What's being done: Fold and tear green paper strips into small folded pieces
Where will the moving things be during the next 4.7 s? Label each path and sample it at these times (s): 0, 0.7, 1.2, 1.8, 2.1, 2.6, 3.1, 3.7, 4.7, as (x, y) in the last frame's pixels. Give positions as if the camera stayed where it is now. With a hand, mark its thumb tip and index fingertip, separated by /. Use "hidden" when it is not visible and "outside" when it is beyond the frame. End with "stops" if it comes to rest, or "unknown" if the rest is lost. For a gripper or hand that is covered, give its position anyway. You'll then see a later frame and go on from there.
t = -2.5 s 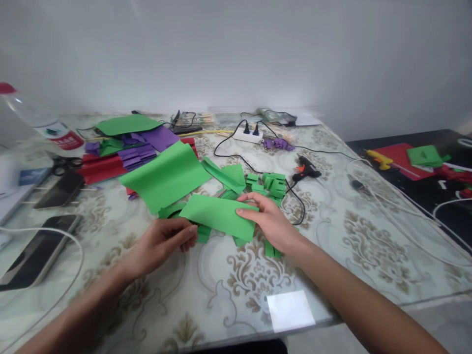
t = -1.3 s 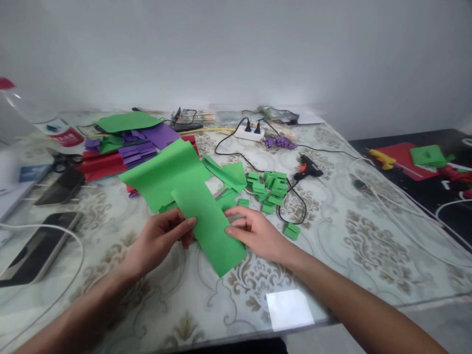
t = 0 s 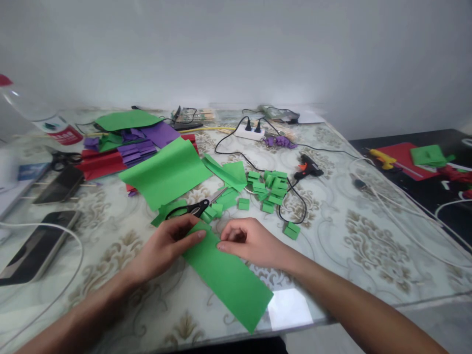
green paper sheet: (225, 275) (223, 280) (183, 226) (188, 233) (202, 245) (213, 259) (219, 273) (225, 276) (224, 241)
left hand: (207, 232)/(204, 236) (207, 235)/(206, 243) (162, 197)/(158, 199) (166, 197)/(162, 201) (181, 206)/(179, 211) (196, 232)/(194, 236) (206, 248)/(206, 256) (198, 260)/(200, 267) (192, 221)/(184, 214)
right hand: (214, 250)/(223, 247) (220, 255)/(222, 254) (232, 237)/(235, 237) (238, 247)/(242, 246) (222, 256)/(230, 244) (222, 241)/(219, 243) (219, 253)/(216, 260) (228, 261)/(229, 268) (222, 228)/(230, 231)

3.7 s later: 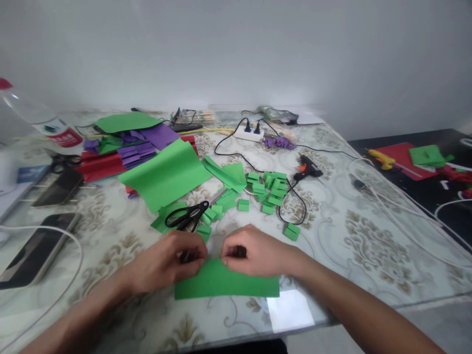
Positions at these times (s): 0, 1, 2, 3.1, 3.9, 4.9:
green paper sheet: (225, 278) (223, 243) (224, 270) (210, 209) (208, 246) (219, 270)
left hand: (198, 262)/(200, 269) (192, 222)/(184, 215) (193, 224)/(188, 231) (177, 204)/(168, 206) (173, 214)/(173, 223) (199, 233)/(193, 243)
right hand: (228, 263)/(229, 269) (222, 229)/(230, 233) (215, 247)/(217, 216) (233, 211)/(232, 202) (257, 235)/(236, 227) (213, 247)/(226, 259)

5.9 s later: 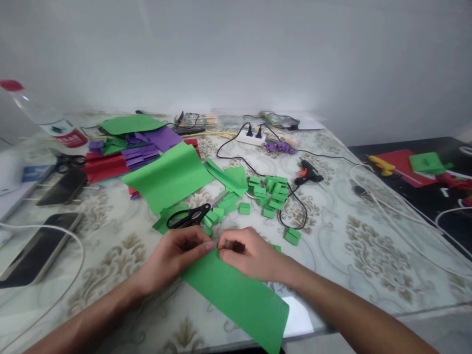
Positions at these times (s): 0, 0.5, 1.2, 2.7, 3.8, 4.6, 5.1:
green paper sheet: (232, 293) (197, 242) (193, 232) (225, 292) (220, 278) (206, 253) (198, 228)
left hand: (214, 243)/(211, 253) (171, 203)/(166, 210) (165, 199)/(161, 202) (214, 248)/(208, 255) (209, 241)/(204, 247) (188, 219)/(185, 224) (179, 207)/(176, 209)
right hand: (220, 256)/(225, 261) (237, 240)/(244, 245) (246, 231)/(253, 238) (216, 260)/(220, 258) (220, 258)/(223, 255) (226, 247)/(229, 248) (240, 225)/(244, 226)

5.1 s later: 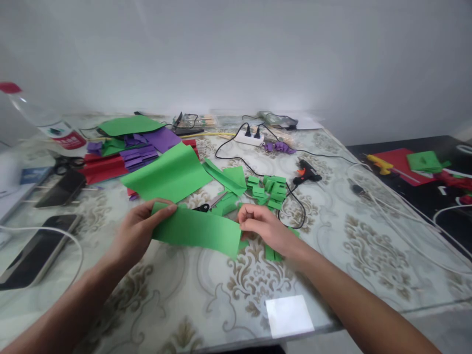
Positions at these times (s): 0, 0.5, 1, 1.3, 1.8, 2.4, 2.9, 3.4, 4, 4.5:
green paper sheet: (197, 228) (220, 267) (224, 290) (227, 272) (231, 257) (225, 257) (218, 295) (209, 294) (209, 301) (224, 293)
left hand: (177, 208)/(174, 210) (203, 232)/(198, 237) (210, 263)/(208, 271) (193, 239)/(187, 247) (189, 219)/(187, 227) (190, 223)/(186, 219) (207, 242)/(203, 230) (203, 244)/(205, 234) (208, 238)/(210, 238) (210, 239)/(214, 231)
right hand: (238, 225)/(243, 226) (216, 250)/(219, 252) (218, 271)/(220, 274) (222, 256)/(229, 257) (222, 237)/(231, 242) (223, 236)/(229, 241) (206, 272)/(225, 260) (213, 249)/(211, 220) (213, 241)/(215, 239) (216, 232)/(217, 228)

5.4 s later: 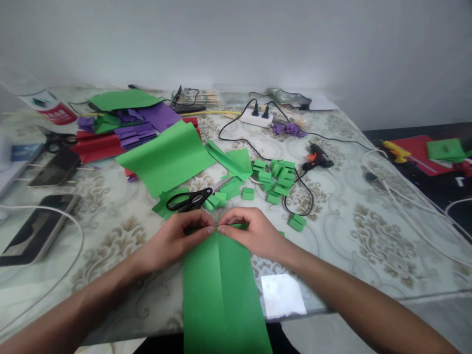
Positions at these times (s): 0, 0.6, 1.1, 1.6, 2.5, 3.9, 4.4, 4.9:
green paper sheet: (221, 290) (222, 291) (224, 288) (218, 284) (207, 267) (207, 240) (206, 228) (204, 223)
left hand: (215, 227)/(213, 235) (217, 225)/(213, 234) (216, 219)/(213, 227) (211, 215)/(209, 220) (195, 203)/(188, 218) (185, 195)/(179, 215) (188, 198)/(176, 221) unknown
right hand: (217, 227)/(217, 229) (217, 224)/(217, 228) (219, 219)/(219, 222) (220, 218)/(221, 216) (229, 204)/(231, 212) (223, 212)/(243, 223) (226, 209)/(246, 221) (222, 216)/(236, 226)

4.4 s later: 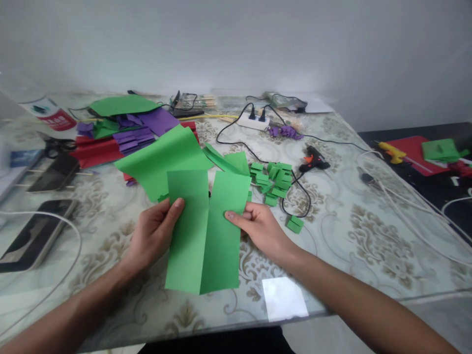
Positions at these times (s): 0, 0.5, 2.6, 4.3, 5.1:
green paper sheet: (204, 231) (202, 226) (202, 208) hidden (192, 193)
green paper strip: hidden hidden hidden (243, 193) (221, 218)
right hand: (223, 212)/(244, 224) (220, 219)/(234, 229) (218, 223)/(234, 236) (223, 214)/(240, 229) (225, 216)/(230, 201)

